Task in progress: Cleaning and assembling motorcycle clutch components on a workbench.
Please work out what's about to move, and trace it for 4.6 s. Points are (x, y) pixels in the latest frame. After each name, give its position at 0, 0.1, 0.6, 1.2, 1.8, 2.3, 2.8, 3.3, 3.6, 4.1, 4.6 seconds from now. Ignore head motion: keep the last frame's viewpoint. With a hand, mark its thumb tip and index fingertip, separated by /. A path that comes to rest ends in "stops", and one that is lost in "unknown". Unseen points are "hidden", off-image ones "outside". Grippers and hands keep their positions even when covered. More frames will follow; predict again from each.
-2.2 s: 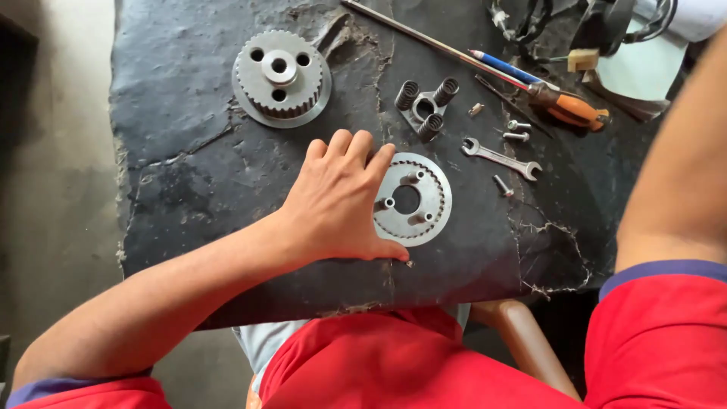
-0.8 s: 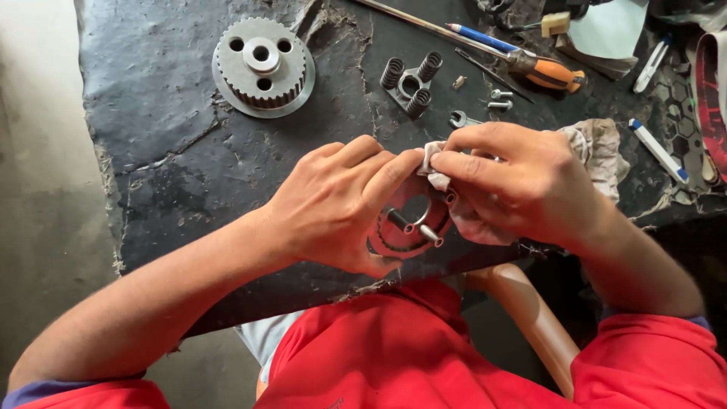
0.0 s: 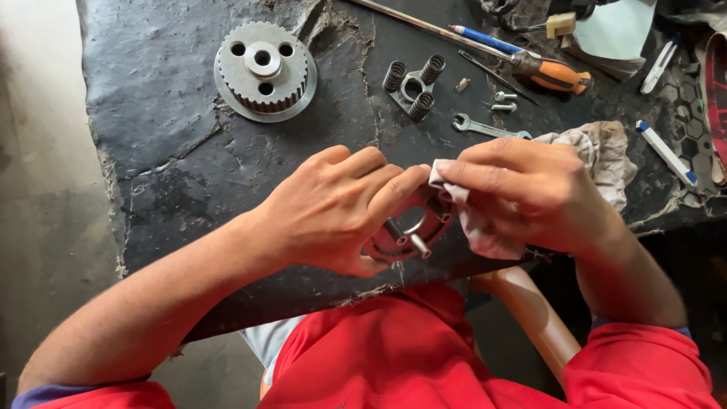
round metal clutch pressure plate with three posts: (407, 220) (405, 219) (405, 209) (408, 199) (343, 155) (345, 163) (359, 165) (346, 153) (346, 159) (360, 172) (393, 179)
stained white cleaning rag: (562, 176) (561, 177) (561, 179) (572, 187) (583, 208) (560, 221) (537, 219) (523, 225) (515, 233) (501, 259) (525, 279)
left hand: (383, 252)/(422, 162) (381, 251)/(420, 160) (384, 238)/(417, 148) (384, 258)/(405, 127) (268, 111)/(398, 104) (287, 107)/(390, 110) (329, 127)/(383, 109) (311, 119)/(364, 91) (316, 139)/(357, 69) (341, 178)/(377, 91) (373, 221)/(411, 127)
right hand: (468, 189)/(446, 165) (472, 179)/(450, 163) (482, 186)/(453, 166) (470, 173)/(469, 155) (468, 164)/(449, 155) (417, 165)/(418, 149) (392, 180)/(418, 172) (377, 203)/(409, 201) (373, 220)/(406, 224) (364, 250)/(402, 258) (398, 222)/(455, 233)

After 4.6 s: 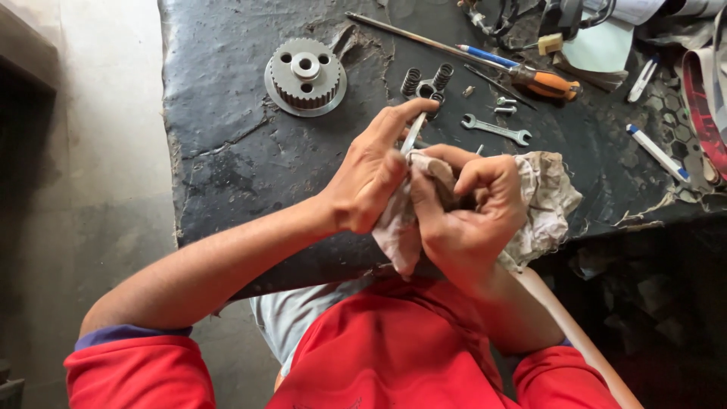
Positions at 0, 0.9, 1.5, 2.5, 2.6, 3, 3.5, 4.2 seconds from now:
round metal clutch pressure plate with three posts: (412, 136) (394, 167) (391, 163) (407, 153) (410, 152) (431, 177) (420, 153) (416, 190)
stained white cleaning rag: (517, 210) (525, 190) (518, 196) (504, 195) (497, 196) (478, 187) (453, 222) (450, 188)
left hand: (400, 156)/(424, 106) (351, 83)/(442, 129) (386, 125)/(412, 135) (416, 194)/(413, 104) (423, 199)/(418, 103) (441, 223)/(442, 129) (450, 208)/(416, 96) (423, 210)/(423, 100)
right hand: (416, 177)/(460, 180) (575, 124)/(594, 128) (423, 174)/(421, 158) (404, 204)/(403, 191) (404, 209)/(404, 202) (444, 208)/(452, 208) (465, 179)/(474, 183) (437, 129)/(451, 129)

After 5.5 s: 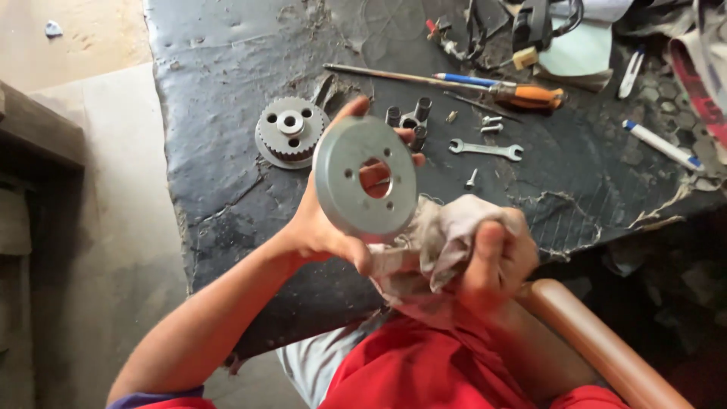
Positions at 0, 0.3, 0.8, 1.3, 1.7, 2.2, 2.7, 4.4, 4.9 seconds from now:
round metal clutch pressure plate with three posts: (367, 178) (409, 209) (410, 200) (389, 202) (348, 157) (370, 139) (358, 126) (337, 154) (324, 155)
stained white cleaning rag: (437, 250) (449, 262) (419, 232) (436, 251) (444, 222) (454, 207) (452, 185) hidden hidden
left hand: (352, 271)/(367, 101) (407, 291)/(416, 140) (407, 281)/(426, 153) (393, 279)/(413, 146) (295, 162)/(373, 129) (296, 122)/(382, 129) (284, 109)/(382, 115) (353, 140)/(412, 167) (329, 146)/(273, 72)
right hand: (476, 228)/(454, 230) (434, 149)/(444, 146) (392, 274)/(392, 249) (425, 187)/(425, 179) (429, 191)/(421, 147) (434, 137)/(431, 156) (429, 129)/(432, 119) unknown

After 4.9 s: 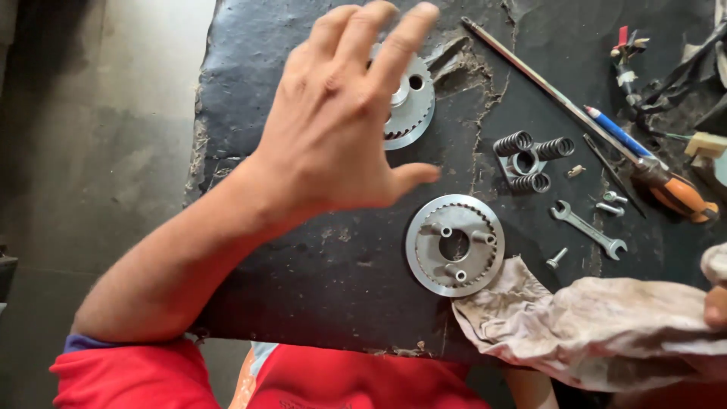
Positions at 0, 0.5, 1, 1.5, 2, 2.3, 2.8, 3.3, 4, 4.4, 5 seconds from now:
toothed metal clutch hub with three holes: (403, 100) (422, 128) (455, 250) (456, 253) (459, 270) (453, 298) (458, 243) (460, 264) (458, 266) (464, 262) (468, 350)
stained white cleaning rag: hidden hidden (583, 304) (540, 316) (549, 307) (548, 333) (522, 316) (519, 327) (519, 324) (520, 325) (570, 345)
left hand: (434, 170)/(420, 29) (412, 176)/(425, 23) (440, 302)/(465, 215) (448, 312)/(459, 213) (436, 328)/(480, 224) (418, 348)/(488, 241) (430, 340)/(464, 188) (436, 331)/(471, 205) (419, 380)/(507, 199) (453, 340)/(454, 208) (398, 403)/(534, 307)

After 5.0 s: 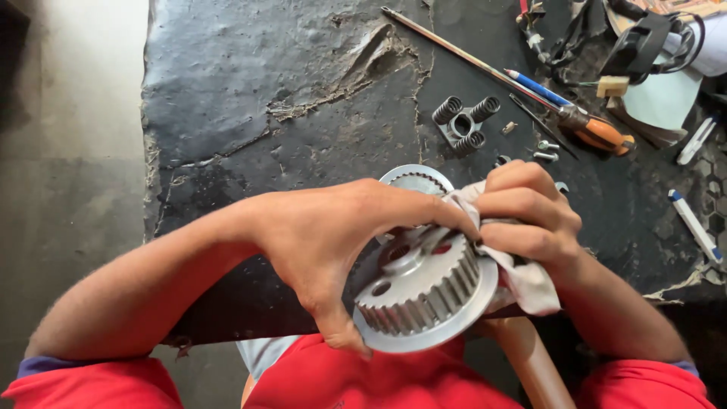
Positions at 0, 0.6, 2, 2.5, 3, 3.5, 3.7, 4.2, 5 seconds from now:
toothed metal clutch hub with three holes: (420, 284) (427, 268) (438, 232) (437, 215) (436, 204) (414, 268) (431, 247) (447, 242) (440, 222)
stained white cleaning rag: (511, 267) (506, 271) (656, 175) (614, 201) (554, 240) (456, 301) (493, 303) (674, 133) (674, 133)
left hand: (364, 345)/(467, 232) (373, 340)/(463, 173) (409, 289)/(441, 99) (407, 289)/(481, 136) (419, 256)/(464, 111) (422, 265)/(491, 197) (407, 277)/(479, 182) (438, 308)/(450, 143) (435, 261)/(463, 168)
right hand: (459, 248)/(478, 224) (470, 257)/(493, 242) (548, 201)/(556, 183) unknown

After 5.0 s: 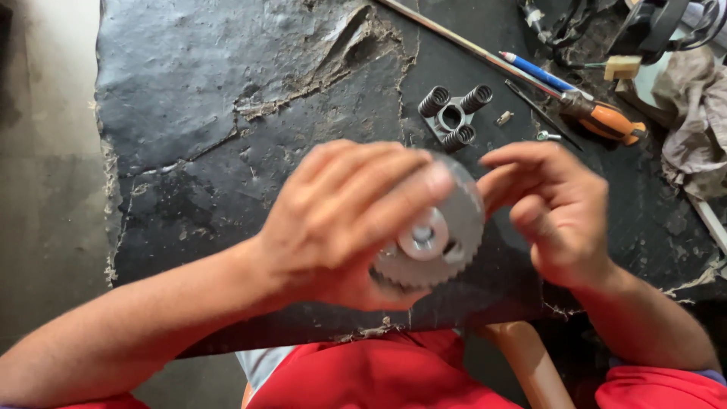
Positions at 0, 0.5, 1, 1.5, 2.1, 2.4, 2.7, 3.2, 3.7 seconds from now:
toothed metal clutch hub with three holes: (429, 227) (370, 121) (365, 117) (353, 127) (353, 127) (353, 127) (353, 127) (353, 126) (362, 128)
left hand: (424, 273)/(446, 178) (389, 186)/(319, 28) (379, 177)/outside (333, 59)/(324, 4) (286, 47)/outside (279, 62)/(279, 5) (278, 66)/(290, 7) (356, 194)/(341, 71) (349, 186)/(350, 71)
right hand: (525, 212)/(492, 164) (460, 211)/(487, 177) (445, 245)/(457, 214) (471, 244)/(472, 202) (511, 274)/(502, 263) (524, 286)/(515, 274) (456, 269)/(453, 252) (451, 224)/(458, 209) (472, 234)/(484, 218)

